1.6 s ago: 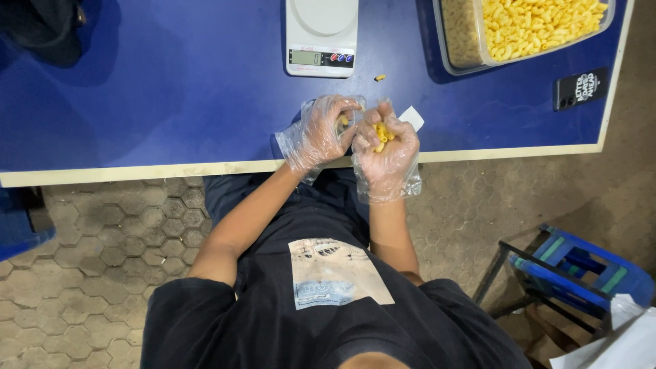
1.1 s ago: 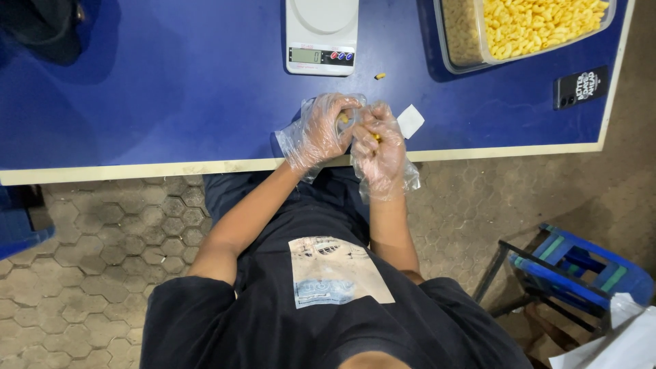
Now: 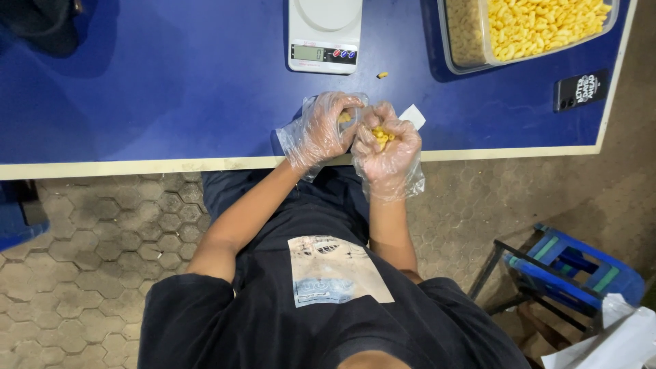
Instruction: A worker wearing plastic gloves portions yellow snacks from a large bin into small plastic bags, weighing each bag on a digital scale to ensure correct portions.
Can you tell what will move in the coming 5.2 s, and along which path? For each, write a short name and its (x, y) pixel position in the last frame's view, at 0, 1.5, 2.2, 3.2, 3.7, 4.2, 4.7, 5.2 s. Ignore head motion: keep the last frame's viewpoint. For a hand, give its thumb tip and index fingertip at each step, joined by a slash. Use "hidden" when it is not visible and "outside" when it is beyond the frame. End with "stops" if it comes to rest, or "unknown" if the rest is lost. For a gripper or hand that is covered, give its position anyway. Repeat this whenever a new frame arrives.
handful of yellow snacks: (382, 135) (382, 138) (378, 140) hidden hidden hidden hidden (383, 122)
right hand: (387, 127)/(382, 115) (390, 129)/(389, 114) (381, 128)/(383, 115) (380, 72)/(388, 63) (390, 78)/(390, 88) (362, 106)/(369, 104) (365, 111)/(368, 112) (393, 110)/(387, 99)

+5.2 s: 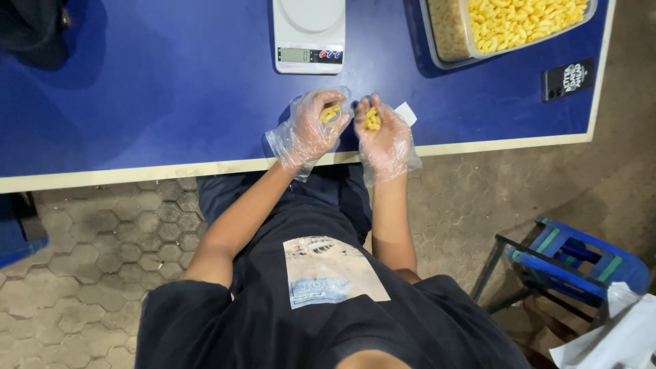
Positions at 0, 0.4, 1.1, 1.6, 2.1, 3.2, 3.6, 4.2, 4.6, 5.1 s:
handful of yellow snacks: (372, 120) (375, 128) (367, 125) (347, 127) hidden (364, 121) (358, 135) (369, 115) (369, 121) (369, 127)
left hand: (351, 112)/(343, 98) (352, 116)/(346, 102) (350, 116)/(345, 100) (348, 122)/(345, 103) (350, 119)/(345, 102) (352, 120)/(346, 103) (351, 127)/(345, 105) (350, 119)/(345, 104) stops
right hand: (382, 108)/(375, 97) (376, 119)/(377, 111) (376, 107)/(374, 98) (351, 118)/(350, 109) (382, 108)/(376, 116) (381, 124)/(389, 117) (354, 117)/(366, 113) (374, 117)/(374, 99) (346, 127)/(337, 113) (373, 117)/(371, 97)

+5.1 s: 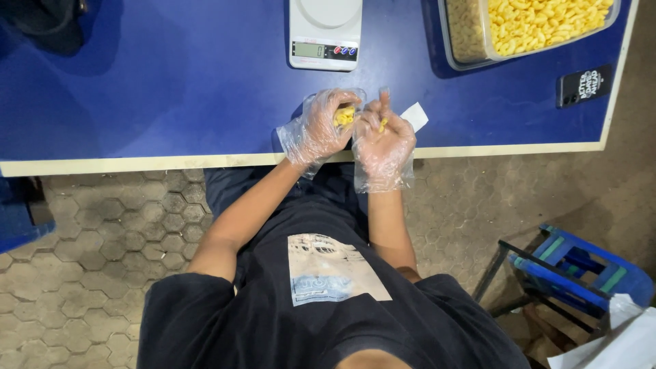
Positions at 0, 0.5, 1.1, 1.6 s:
handful of yellow snacks: (382, 125) (380, 122) (377, 119) (361, 123)
right hand: (387, 114)/(385, 94) (361, 123)/(360, 106) (381, 117)/(386, 92) (362, 122)/(350, 97)

